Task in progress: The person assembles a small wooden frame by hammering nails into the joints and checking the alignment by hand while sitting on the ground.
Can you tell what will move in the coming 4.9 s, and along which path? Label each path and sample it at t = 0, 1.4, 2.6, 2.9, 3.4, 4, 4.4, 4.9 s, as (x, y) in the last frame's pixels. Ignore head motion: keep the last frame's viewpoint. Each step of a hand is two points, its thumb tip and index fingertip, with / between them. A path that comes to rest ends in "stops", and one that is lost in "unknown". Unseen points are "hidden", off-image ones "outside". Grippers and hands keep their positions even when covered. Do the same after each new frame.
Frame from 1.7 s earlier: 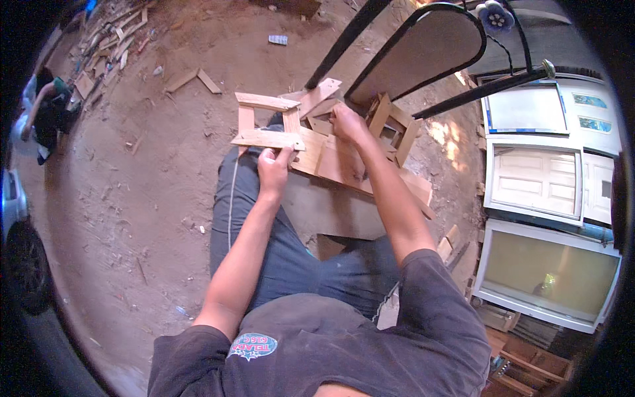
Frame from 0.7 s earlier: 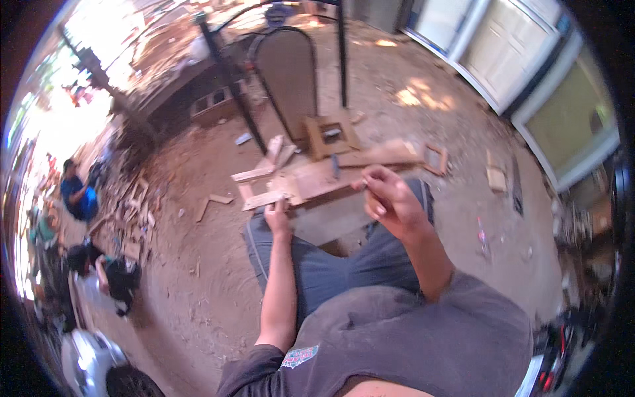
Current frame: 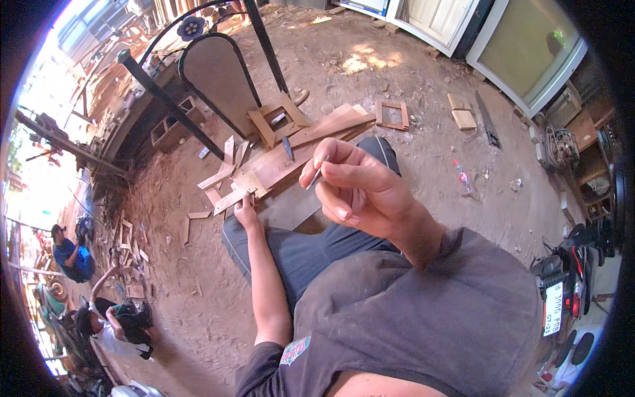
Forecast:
small pale wooden frame: (226, 190) (249, 182) (252, 175) (251, 176) (252, 178) (255, 170) (263, 167) (264, 170)
small metal nail: (317, 174) (308, 185) (290, 175) hidden hidden hidden hidden hidden
left hand: (245, 190)/(247, 193) (270, 186)/(273, 188) (282, 182)/(282, 186) (280, 182)/(282, 186) (284, 187)/(290, 196) (256, 192)/(249, 194) (265, 191)/(259, 192) (271, 199)/(263, 194)
right hand: (330, 158)/(320, 162) (299, 189)/(303, 188) (293, 175)/(294, 175) (288, 174)/(289, 173) (289, 175)/(290, 172) (293, 171)/(295, 169) (299, 165)/(301, 163) (300, 162)/(302, 161)

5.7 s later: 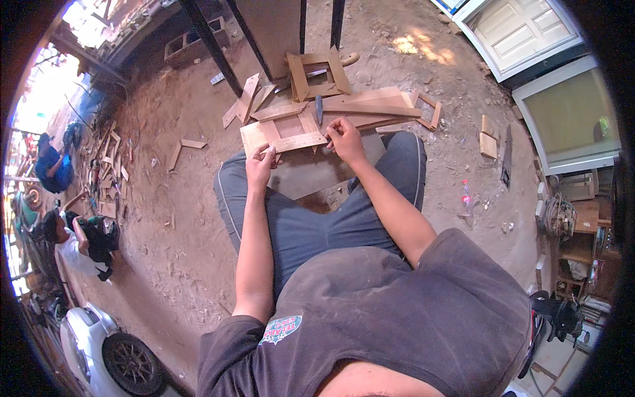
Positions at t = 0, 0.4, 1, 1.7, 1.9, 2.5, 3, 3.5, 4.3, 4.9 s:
left hand: (273, 147)/(272, 143) (272, 143)/(271, 139) (272, 142)/(258, 135) (324, 159)/(314, 141) (325, 161)/(314, 142) (324, 162)/(317, 141) (317, 164)/(313, 138) (317, 163)/(313, 138) (319, 153)/(316, 134) (316, 150)/(312, 134)

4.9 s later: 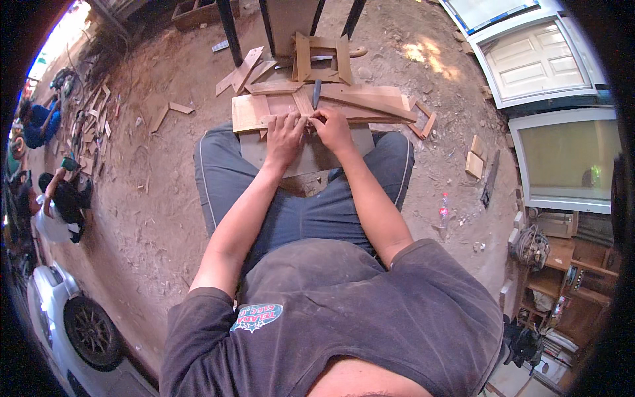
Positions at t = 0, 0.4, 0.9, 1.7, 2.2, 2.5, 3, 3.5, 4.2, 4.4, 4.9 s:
hammer with wooden handle: (358, 101) (358, 101) (358, 101) (358, 101) (358, 101) (358, 101) (360, 103) (359, 99) (356, 127) stops
left hand: (304, 133)/(304, 117) (308, 136)/(307, 118) (309, 133)/(307, 115) (312, 136)/(309, 115) (314, 125)/(312, 114) stops
right hand: (310, 120)/(315, 117) (312, 120)/(315, 117) (313, 120)/(315, 116) (314, 121)/(316, 117) (315, 123)/(315, 117) (314, 124)/(316, 119) (345, 110)/(351, 96) (355, 102)/(361, 97) (350, 131)/(359, 128) stops

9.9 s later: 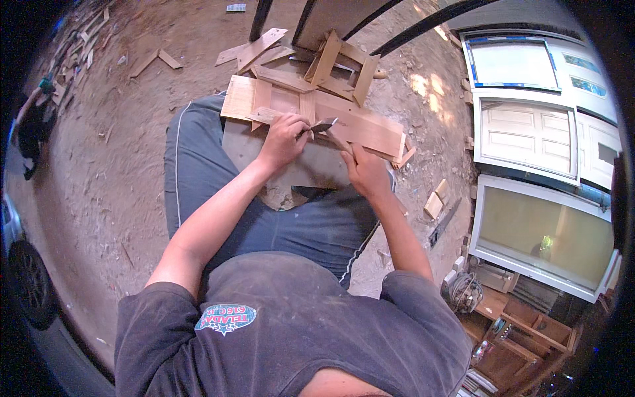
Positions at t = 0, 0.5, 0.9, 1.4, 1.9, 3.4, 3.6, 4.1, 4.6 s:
left hand: (309, 135)/(308, 130) (309, 135)/(309, 130) (309, 135)/(308, 129) (309, 134)/(308, 129) (309, 134)/(309, 130) (309, 134)/(309, 130) (310, 133)/(309, 129) (309, 144)/(313, 118) (298, 144)/(304, 112)
right hand: (345, 153)/(354, 153) (344, 154)/(353, 154) (343, 154)/(352, 154) (344, 152)/(353, 152) (342, 153)/(351, 151) (344, 151)/(354, 152) (344, 151)/(353, 153) (351, 158)/(358, 164) (350, 162)/(358, 168)

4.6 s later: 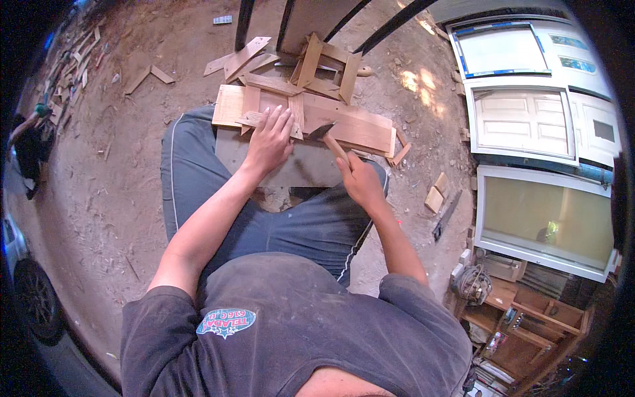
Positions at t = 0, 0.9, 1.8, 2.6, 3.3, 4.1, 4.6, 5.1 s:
small pale wooden frame: (273, 104) (273, 105) (274, 104) (274, 105) (273, 106) (272, 100) (263, 97) (259, 98)
hammer with wooden handle: (338, 152) (329, 147) (331, 146) (334, 139) (331, 140) (365, 178) (362, 186) (348, 193)
left hand: (289, 147)/(291, 115) (286, 142)/(292, 111) (298, 152)/(294, 111) (298, 155)/(293, 111) (300, 154)/(294, 110) (272, 128)/(286, 109) (259, 121)/(275, 107) (281, 132)/(288, 106)
right hand: (340, 160)/(349, 165) (331, 150)/(341, 152) (329, 150)/(339, 156) (331, 146)/(341, 151) (328, 147)/(340, 153) (362, 184)/(361, 196) (360, 192)/(355, 202) (347, 199)/(342, 206)

